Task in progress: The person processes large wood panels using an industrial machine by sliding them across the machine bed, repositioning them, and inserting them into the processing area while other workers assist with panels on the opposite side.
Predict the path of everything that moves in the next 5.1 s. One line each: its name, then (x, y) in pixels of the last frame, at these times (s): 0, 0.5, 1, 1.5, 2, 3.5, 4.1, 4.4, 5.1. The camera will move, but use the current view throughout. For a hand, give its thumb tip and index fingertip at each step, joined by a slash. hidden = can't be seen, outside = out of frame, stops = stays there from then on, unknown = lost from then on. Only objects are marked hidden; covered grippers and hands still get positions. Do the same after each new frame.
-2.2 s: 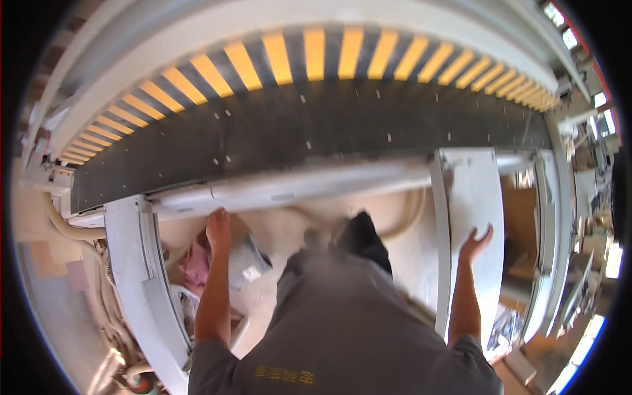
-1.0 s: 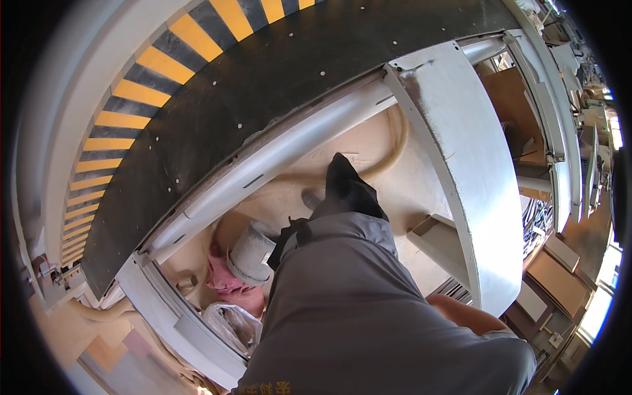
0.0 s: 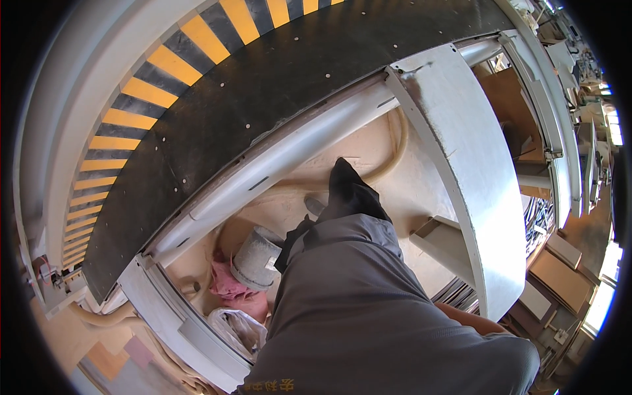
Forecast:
left hand: (284, 311)/(287, 308) (287, 315)/(290, 312) (288, 315)/(291, 313) (269, 286)/(273, 282) (174, 183)/(162, 185) (170, 180)/(162, 182) (166, 178)/(158, 180) (167, 179)/(159, 181) (169, 182)/(162, 184)

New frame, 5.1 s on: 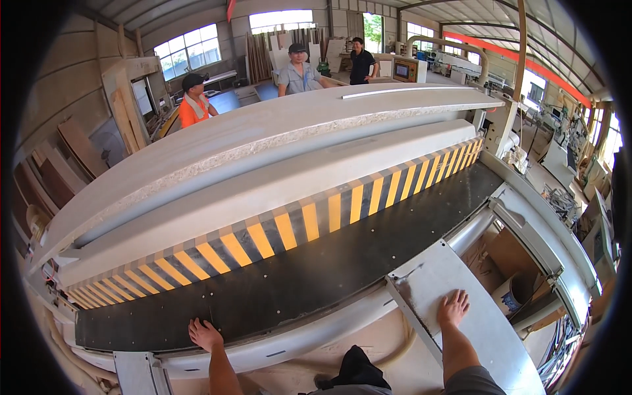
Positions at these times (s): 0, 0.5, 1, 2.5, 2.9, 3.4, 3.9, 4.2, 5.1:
long thin black offcut strip: hidden hidden hidden (391, 203) (397, 235) (424, 338) hidden hidden hidden
left hand: (204, 321)/(197, 319) (205, 321)/(197, 319) (205, 321)/(197, 318) (350, 233)/(341, 224) (350, 263)/(345, 256) outside/(348, 387) unknown

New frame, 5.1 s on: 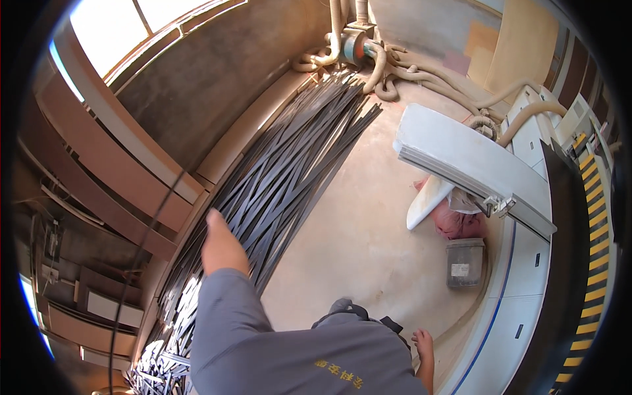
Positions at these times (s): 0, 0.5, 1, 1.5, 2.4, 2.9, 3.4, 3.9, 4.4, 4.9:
large black wood panel: (565, 272) (565, 341) (547, 375) outside outside outside stops
left hand: (227, 213)/(224, 211) (475, 319)/(474, 312) (533, 331)/(523, 330) (534, 323)/(527, 324) (532, 330)/(526, 331) stops
right hand: (422, 332)/(422, 330) outside outside outside outside stops

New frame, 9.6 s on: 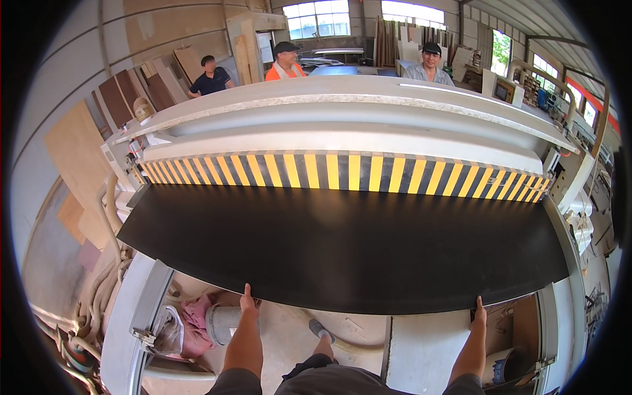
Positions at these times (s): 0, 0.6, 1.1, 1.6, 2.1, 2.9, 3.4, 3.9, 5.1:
large black wood panel: (343, 252) (344, 251) (344, 252) (344, 252) (346, 252) (348, 248) (334, 278) (313, 339) outside
left hand: (247, 282)/(254, 286) (247, 283)/(253, 286) (247, 283)/(253, 286) (247, 282)/(253, 285) (247, 283)/(253, 285) (235, 278)/(241, 284) (221, 315)/(227, 319) (193, 359)/(200, 358) outside
right hand: (480, 295)/(473, 301) (480, 295)/(473, 301) (480, 295)/(472, 301) (480, 295)/(473, 301) (480, 296)/(473, 301) (490, 291)/(485, 298) (495, 330)/(488, 337) (500, 377)/(493, 377) outside

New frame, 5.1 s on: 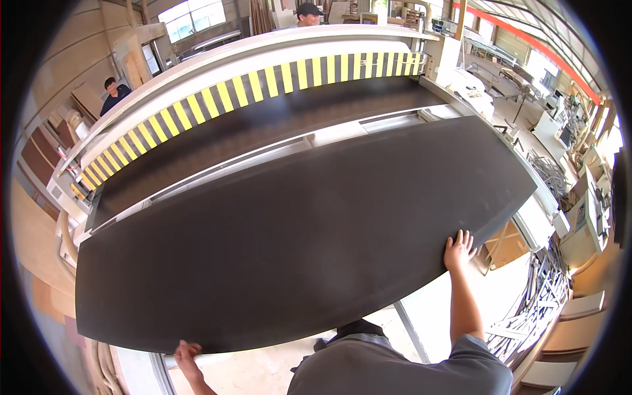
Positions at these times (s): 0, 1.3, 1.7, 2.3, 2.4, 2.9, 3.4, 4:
large black wood panel: (301, 242) (315, 240) (315, 241) (315, 241) (316, 242) (313, 240) (312, 241) (308, 233)
left hand: (185, 340)/(193, 349) (187, 330)/(181, 326) (187, 330)/(181, 326) unknown

